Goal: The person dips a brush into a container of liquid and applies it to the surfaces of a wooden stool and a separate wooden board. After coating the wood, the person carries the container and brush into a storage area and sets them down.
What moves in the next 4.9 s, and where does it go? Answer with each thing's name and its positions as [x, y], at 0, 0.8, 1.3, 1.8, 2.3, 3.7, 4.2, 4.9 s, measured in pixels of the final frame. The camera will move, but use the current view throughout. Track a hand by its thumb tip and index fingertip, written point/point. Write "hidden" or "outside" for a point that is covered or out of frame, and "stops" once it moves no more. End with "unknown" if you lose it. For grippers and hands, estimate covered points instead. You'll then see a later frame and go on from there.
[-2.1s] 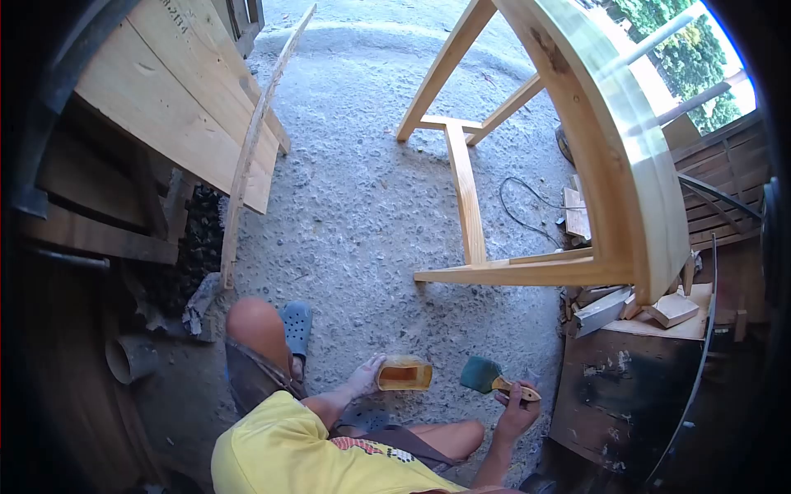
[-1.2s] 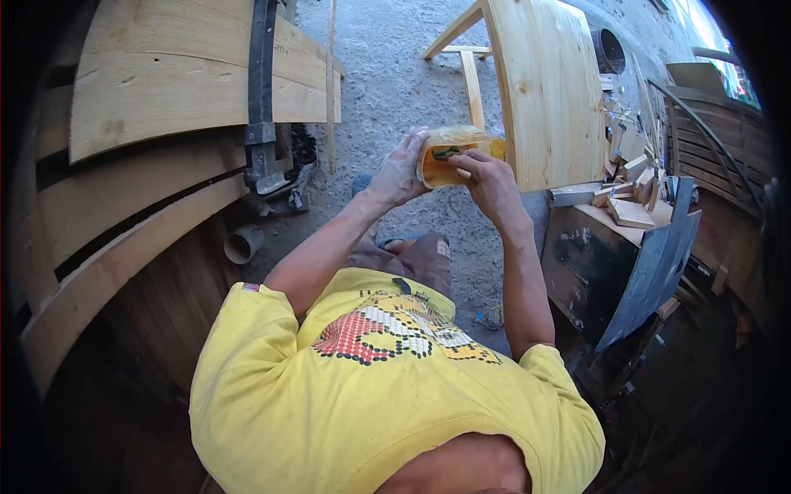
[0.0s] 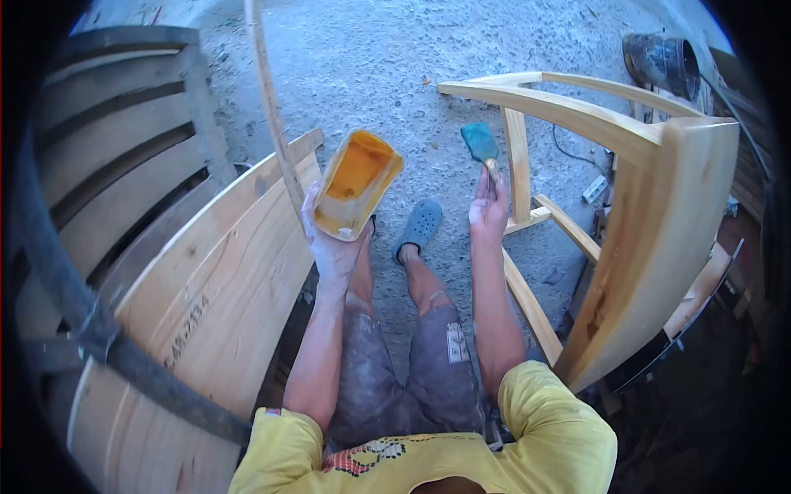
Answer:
translucent plastic varnish container: [356, 183] [345, 220] [333, 208] [335, 200] [317, 163] [300, 46] [307, 71] [325, 31]
wood-handled brush with green head: [486, 154] [566, 156] [440, 112] [482, 107] outside outside [495, 61] [639, 74]
left hand: [370, 222]/[320, 187] [359, 257]/[312, 224] [345, 242]/[298, 210] [343, 234]/[295, 201] [334, 208]/[264, 171] [316, 83]/[247, 46] [327, 98]/[265, 69] [334, 64]/[270, 23]
right hand: [501, 178]/[498, 171] [584, 197]/[581, 182] [440, 124]/[443, 112] [483, 130]/[486, 115] outside outside [496, 46]/[500, 50] [647, 51]/[655, 65]

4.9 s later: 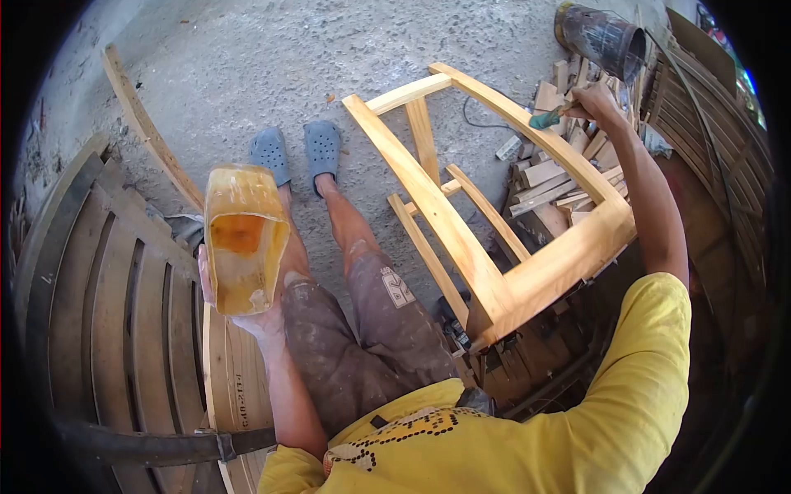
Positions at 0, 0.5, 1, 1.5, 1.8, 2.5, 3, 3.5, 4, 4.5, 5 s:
translucent plastic varnish container: [246, 238] [239, 332] [522, 491] [562, 436] [561, 416] [613, 347] [667, 341] [666, 370] [648, 396] [654, 419] [677, 436]
wood-handled brush with green head: [556, 114] [698, 261] [628, 462] [568, 449] [568, 426] [599, 305] [602, 296] [616, 274] [555, 305] [594, 304] [641, 295]
left hand: [269, 269]/[207, 264] [279, 358]/[190, 368] outside [532, 443]/[572, 447] [535, 425]/[573, 421] [590, 367]/[633, 348] [633, 383]/[694, 362] [623, 404]/[687, 396] [605, 419]/[654, 427] [607, 445]/[665, 453] unknown
right hand: [575, 91]/[580, 104] [715, 267]/[717, 261] [629, 466]/[636, 461] [564, 446]/[572, 449] [566, 423]/[573, 425] [593, 320]/[592, 310] [601, 307]/[599, 302] [617, 280]/[614, 274] [559, 308]/[557, 306] [601, 297]/[604, 296] [644, 293]/[641, 291]

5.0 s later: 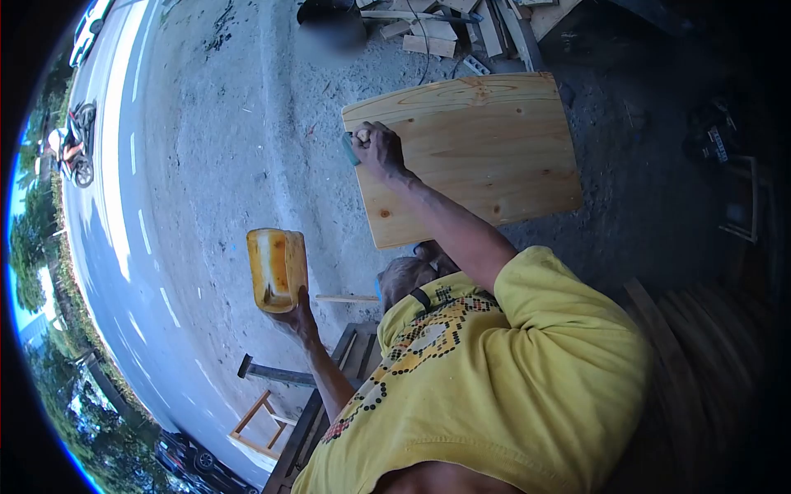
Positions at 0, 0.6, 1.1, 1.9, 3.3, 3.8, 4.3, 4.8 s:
translucent plastic varnish container: [277, 268] [312, 235] [301, 231] [349, 219] [295, 263] [300, 243] [284, 254] [252, 284]
wood-handled brush with green head: [355, 143] [594, 104] [374, 176] [346, 226] [426, 147] [569, 132] [526, 150] [342, 196]
left hand: [302, 284]/[262, 287] [343, 256]/[292, 253] [321, 261]/[284, 252] [359, 246]/[318, 221] [316, 283]/[282, 282] [324, 265]/[281, 262] [305, 276]/[264, 271] [274, 301]/[237, 300]
right hand: [355, 137]/[359, 135] [594, 110]/[597, 110] [377, 176]/[378, 168] [360, 227]/[350, 224] [438, 138]/[440, 135] [580, 127]/[581, 124] [512, 165]/[513, 155] [337, 214]/[336, 206]

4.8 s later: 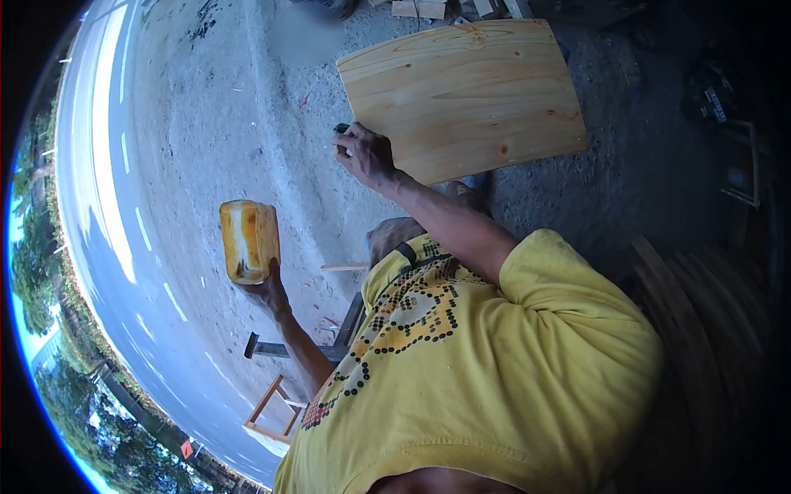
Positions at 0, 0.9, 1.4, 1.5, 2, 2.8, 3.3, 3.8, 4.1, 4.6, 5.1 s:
translucent plastic varnish container: [250, 241] [286, 236] [278, 228] [276, 226] [284, 214] [327, 201] [343, 186] [348, 201] [338, 193] [299, 217] [294, 243]
wood-handled brush with green head: [342, 133] [528, 48] [493, 79] [444, 96] [458, 129] [587, 119] [385, 200] [343, 214] [393, 159] [433, 151] [398, 154]
left hand: [274, 258]/[235, 261] [317, 254]/[268, 262] unknown
right hand: [338, 153]/[337, 144] [536, 38]/[537, 39] [472, 93]/[474, 84] [420, 120]/[420, 109] [467, 124]/[467, 123] [578, 129]/[581, 120] [420, 201]/[409, 197] [361, 214]/[349, 208] [432, 153]/[425, 143] [448, 147]/[448, 142] [414, 144]/[413, 142]

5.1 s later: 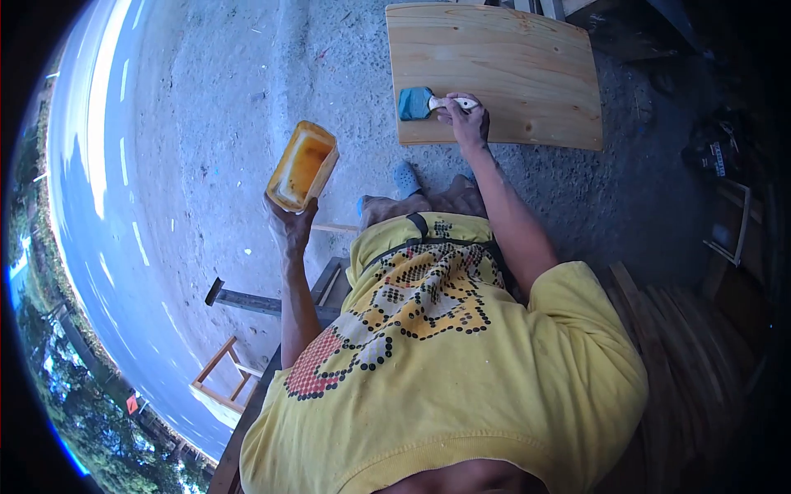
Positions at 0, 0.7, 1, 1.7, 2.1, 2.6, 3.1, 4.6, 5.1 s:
translucent plastic varnish container: [302, 167] [334, 154] [328, 156] [266, 167] [255, 184] [291, 157] [338, 144] [245, 175] [240, 179]
wood-handled brush with green head: [431, 104] [595, 124] [623, 136] [476, 128] [392, 141] [560, 147] [633, 173] [412, 170] [380, 133]
left hand: [316, 197]/[284, 184] [355, 182]/[302, 168] [351, 186]/[296, 174] [286, 192]/[244, 184] [273, 206]/[237, 199] [313, 183]/[267, 171] [363, 179]/[312, 164] [259, 198]/[225, 188] [254, 196]/[226, 194]
right hand: [451, 98]/[449, 96] [610, 125]/[608, 121] [632, 136]/[633, 133] [449, 147]/[456, 130] [397, 143]/[399, 137] [573, 154]/[572, 148] [641, 180]/[641, 176] [414, 187]/[413, 181] [369, 114]/[379, 109]

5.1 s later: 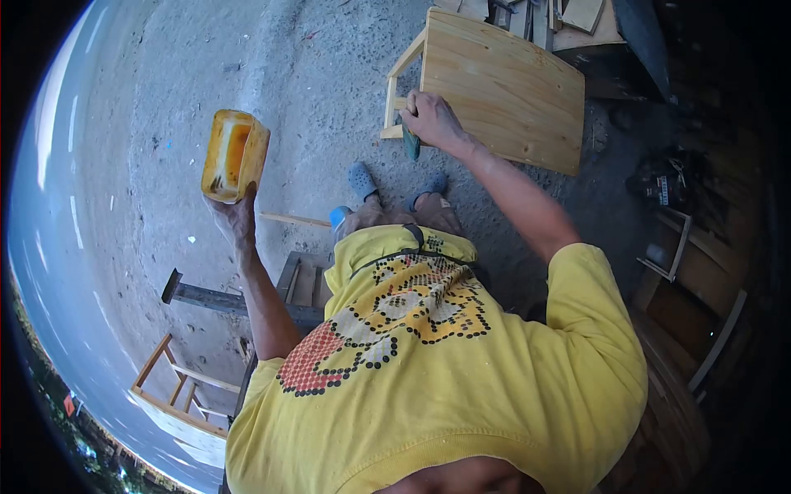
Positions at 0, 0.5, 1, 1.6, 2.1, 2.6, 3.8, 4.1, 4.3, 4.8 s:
translucent plastic varnish container: [235, 156] [236, 196] [281, 183] [405, 92] [464, 56] [354, 77] [267, 141] [302, 127] [320, 121] [370, 91]
wood-handled brush with green head: [410, 133] [419, 24] [468, 8] [584, 72] [583, 124] [592, 206] [526, 67] [468, 12] [484, 18] [602, 92]
left hand: [251, 179]/[212, 172] [257, 212]/[220, 214] [316, 197]/[265, 208] [444, 127]/[383, 125] [490, 97]/[440, 76] [385, 112]/[322, 100] [304, 162]/[247, 170] [343, 150]/[278, 151] [361, 148]/[296, 153] [407, 124]/[346, 122]
right hand: [405, 112]/[414, 108] [395, 3]/[404, 6] outside [595, 60]/[592, 65] [598, 133]/[591, 132] [603, 198]/[603, 203] [529, 60]/[531, 62] [480, 7]/[476, 11] [493, 11]/[492, 15] [612, 88]/[609, 88]

